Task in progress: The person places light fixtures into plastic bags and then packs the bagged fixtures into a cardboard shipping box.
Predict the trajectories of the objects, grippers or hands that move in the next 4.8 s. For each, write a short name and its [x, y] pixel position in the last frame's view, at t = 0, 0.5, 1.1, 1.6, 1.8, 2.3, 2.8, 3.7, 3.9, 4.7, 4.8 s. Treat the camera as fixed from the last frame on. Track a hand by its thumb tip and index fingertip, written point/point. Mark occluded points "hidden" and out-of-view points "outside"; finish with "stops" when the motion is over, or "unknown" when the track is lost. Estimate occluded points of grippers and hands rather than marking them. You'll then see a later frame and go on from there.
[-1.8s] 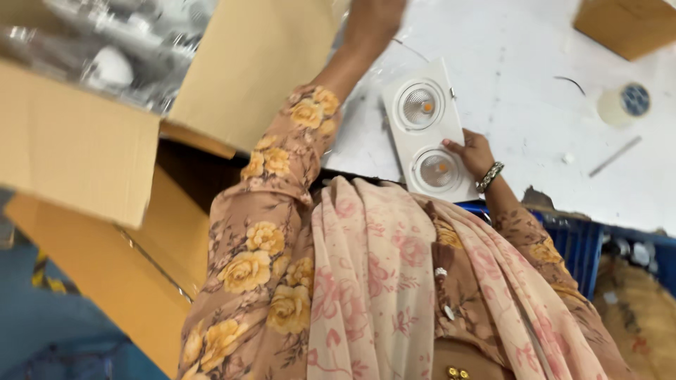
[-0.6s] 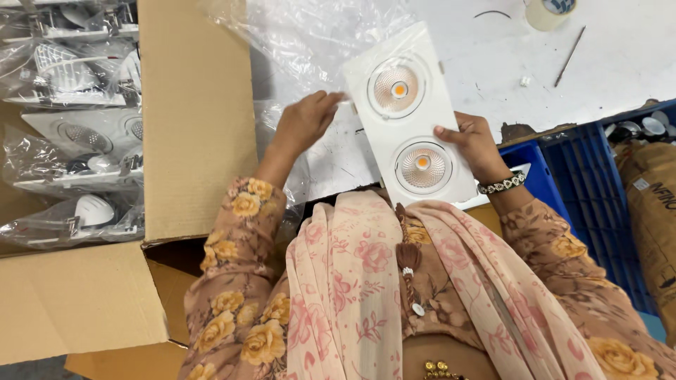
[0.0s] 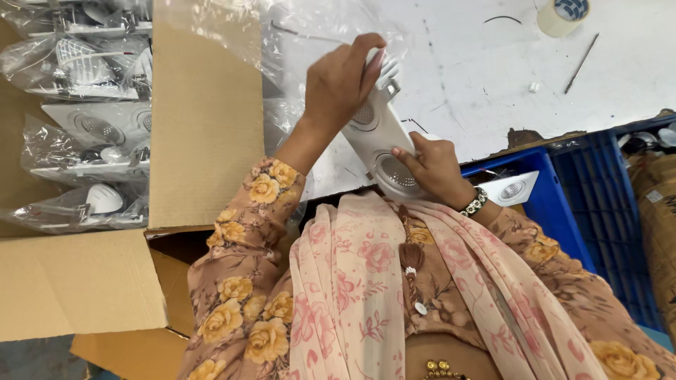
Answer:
white twin-spot light fixture: [380, 137] [360, 151] [377, 86] [377, 108] [363, 117] [366, 145] [367, 137] [379, 91] [380, 92] [373, 73] [371, 74]
clear plastic bag: [285, 37] [287, 65] [382, 49] [367, 63] [362, 82] [366, 124] [367, 128] [355, 115] [351, 114] [349, 91] [354, 95]
left hand: [381, 59]/[374, 48] [383, 95]/[376, 89] [353, 129]/[356, 122] [325, 140]/[329, 135] [363, 135]/[366, 128] [362, 181]/[369, 173] [372, 203]/[374, 175] [378, 60]/[364, 55] [387, 64]/[377, 62] [389, 33]/[378, 42] [383, 42]/[373, 42]
right hand: [394, 149]/[406, 145] [377, 166]/[384, 157] [403, 108]/[402, 98] [409, 110]/[407, 80] [394, 118]/[396, 89] [391, 140]/[389, 123] [410, 153]/[386, 151] [378, 141]/[391, 134] [369, 130]/[371, 126] [353, 119]/[354, 98] [374, 121]/[378, 113]

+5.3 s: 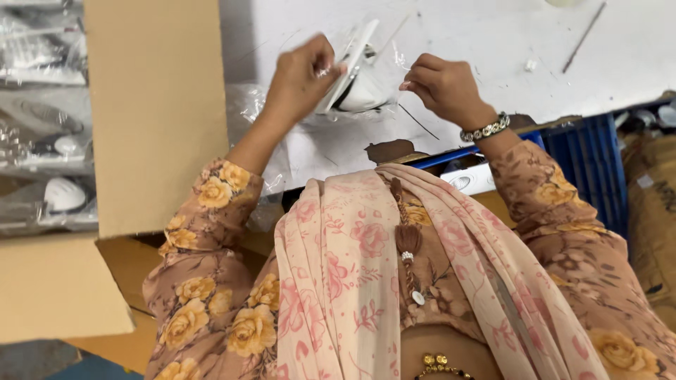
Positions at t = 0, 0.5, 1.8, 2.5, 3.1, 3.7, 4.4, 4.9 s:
white twin-spot light fixture: [354, 76] [363, 87] [203, 181] [66, 106] [77, 106] [77, 71] stops
clear plastic bag: [357, 93] [360, 108] [195, 161] [75, 102] [97, 96] [82, 71] stops
pile of clear plastic bags: [248, 116] [248, 116] [248, 116] [248, 116] [248, 116] [248, 116] [293, 136] [312, 112]
left hand: [343, 70]/[324, 68] [378, 54]/[344, 28] [216, 84]/[248, 75] [24, 97]/[37, 89] [79, 129]/[83, 133] [84, 105]/[82, 94] [269, 191]/[270, 182] [311, 148]/[295, 137]
right hand: [404, 80]/[412, 76] [402, 57]/[405, 63] [270, 317]/[259, 267] [352, 56]/[349, 27] [370, 116]/[370, 97] [418, 148]/[418, 136] [303, 128]/[293, 111] [349, 123]/[318, 83]

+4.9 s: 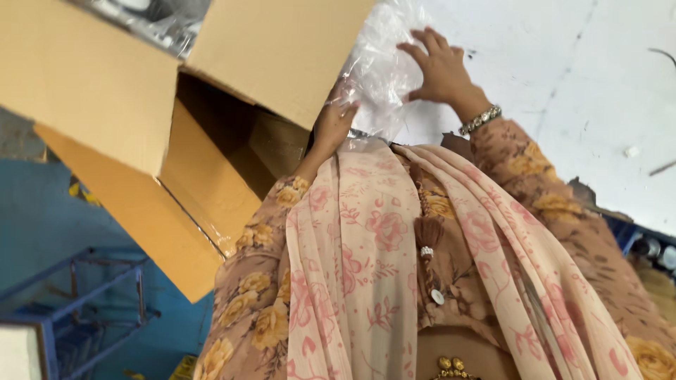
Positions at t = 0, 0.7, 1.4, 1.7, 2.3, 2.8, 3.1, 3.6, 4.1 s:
white twin-spot light fixture: [543, 209] [543, 209] [543, 209] [543, 209] [543, 209] [543, 209] [543, 209] [543, 209] [526, 254]
clear plastic bag: hidden [402, 77] [406, 91] [443, 99] [524, 173] [522, 177] [562, 149] [456, 92] [458, 137]
pile of clear plastic bags: [378, 74] [385, 74] [436, 101] stops
left hand: [355, 107]/[344, 87] [361, 101]/[360, 94] [367, 100]/[362, 82] [415, 68]/[415, 51] [537, 68]/[550, 85] [565, 146]/[556, 128] [551, 98]/[553, 92] [422, 134]/[408, 114] [441, 180]/[417, 180]
right hand: [406, 104]/[399, 45] [420, 116]/[447, 59] [424, 73]/[410, 50] [484, 93]/[476, 98] [598, 224]/[560, 188] [480, 241]/[495, 204] [572, 208]/[593, 197] [460, 245]/[448, 247] [470, 241]/[453, 234]

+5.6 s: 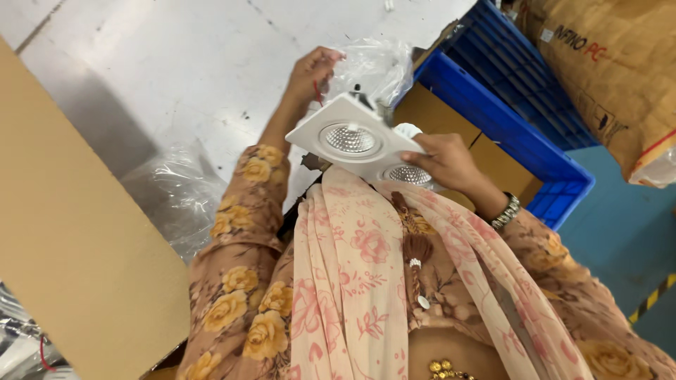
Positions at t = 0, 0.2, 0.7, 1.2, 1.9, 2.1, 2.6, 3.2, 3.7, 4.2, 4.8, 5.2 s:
white twin-spot light fixture: [375, 153] [367, 161] [362, 141] [349, 130] [352, 113] [347, 118] [316, 141] [304, 151] [294, 155] [294, 159] [282, 166] [279, 180]
clear plastic bag: [370, 72] [351, 50] [351, 25] [327, 16] [329, 31] [314, 38] [287, 73] [273, 72] [264, 80] [273, 75] [265, 132] [278, 143]
left hand: [335, 56]/[341, 60] [325, 73]/[331, 75] [338, 67]/[341, 63] [339, 91]/[342, 81] [302, 141]/[303, 137] [291, 147]/[291, 138] [306, 136]/[287, 119] [299, 146]/[274, 124] [292, 150]/[264, 124] [294, 152]/[263, 127] [267, 168]/[251, 156] [269, 196]/[268, 190]
right hand: [405, 157]/[410, 152] [388, 156]/[397, 149] [379, 118]/[381, 119] [367, 110]/[368, 115] [383, 95]/[373, 96] [378, 99]/[367, 101] [358, 84]/[349, 99] [335, 86]/[322, 73] [331, 59]/[323, 58] [318, 28]/[317, 25] [334, 167]/[339, 162] [338, 143]/[340, 140]

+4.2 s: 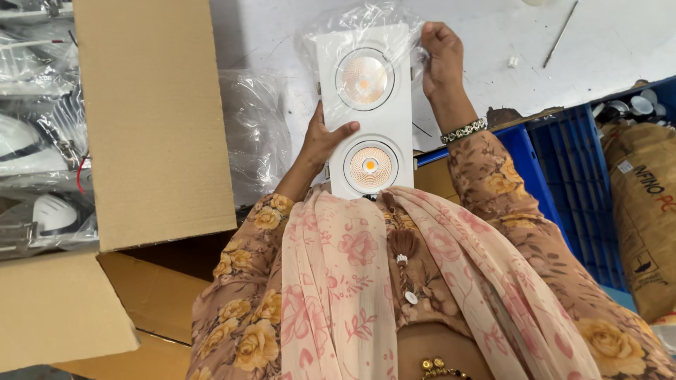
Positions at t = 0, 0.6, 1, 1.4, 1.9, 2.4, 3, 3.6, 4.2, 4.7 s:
white twin-spot light fixture: [367, 119] [345, 130] [353, 127] [331, 126] [320, 118] [317, 81] [339, 72] [363, 113] [350, 98] [344, 88]
clear plastic bag: [364, 58] [335, 102] [342, 115] [318, 128] [306, 122] [298, 86] [322, 73] [362, 109] [334, 103] [340, 93]
left hand: [357, 124]/[337, 96] [318, 138]/[309, 122] [315, 155]/[318, 150] [320, 190]/[318, 183] [317, 179]/[309, 171] [302, 125]/[290, 123] [319, 102]/[322, 104] [354, 179]/[349, 175] [342, 86]/[359, 67] [394, 106]/[398, 87]
right hand: [421, 34]/[423, 31] [384, 154]/[390, 152] [391, 142]/[394, 140] [395, 179]/[401, 179] [374, 151]/[374, 156] [370, 81]/[373, 100] [371, 72]/[363, 90] [378, 125]/[370, 145] stops

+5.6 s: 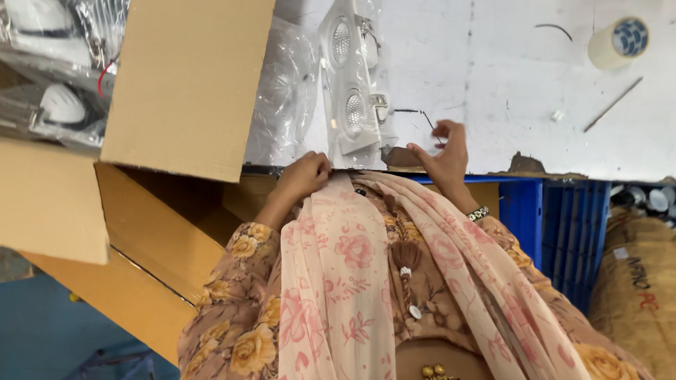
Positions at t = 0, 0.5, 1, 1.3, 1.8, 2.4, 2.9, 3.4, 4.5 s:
white twin-spot light fixture: [350, 76] [342, 74] [369, 73] [384, 77] [442, 89] [121, 89] [107, 106] [135, 111] [62, 161]
clear plastic bag: [350, 90] [345, 88] [374, 77] [388, 79] [448, 80] [137, 93] [111, 103] [139, 107] [59, 153]
large open cardboard box: [84, 79] [84, 79] [84, 79] [121, 95] [180, 90] [180, 106] [187, 90] [193, 99] [154, 102]
left hand: [330, 172]/[326, 164] [347, 140]/[345, 127] [314, 146]/[315, 137] [154, 180]/[127, 169] [193, 205]/[167, 190] [195, 220]/[177, 202] [205, 219]/[188, 204] [207, 218]/[192, 201] [178, 215]/[165, 200]
right hand: [410, 144]/[432, 126] [379, 138]/[380, 133] [401, 72]/[414, 79] [400, 78]/[411, 77] [474, 66]/[474, 66] [94, 65]/[134, 56] [103, 153]/[109, 148] [150, 163]/[158, 157] [203, 188]/[199, 158]

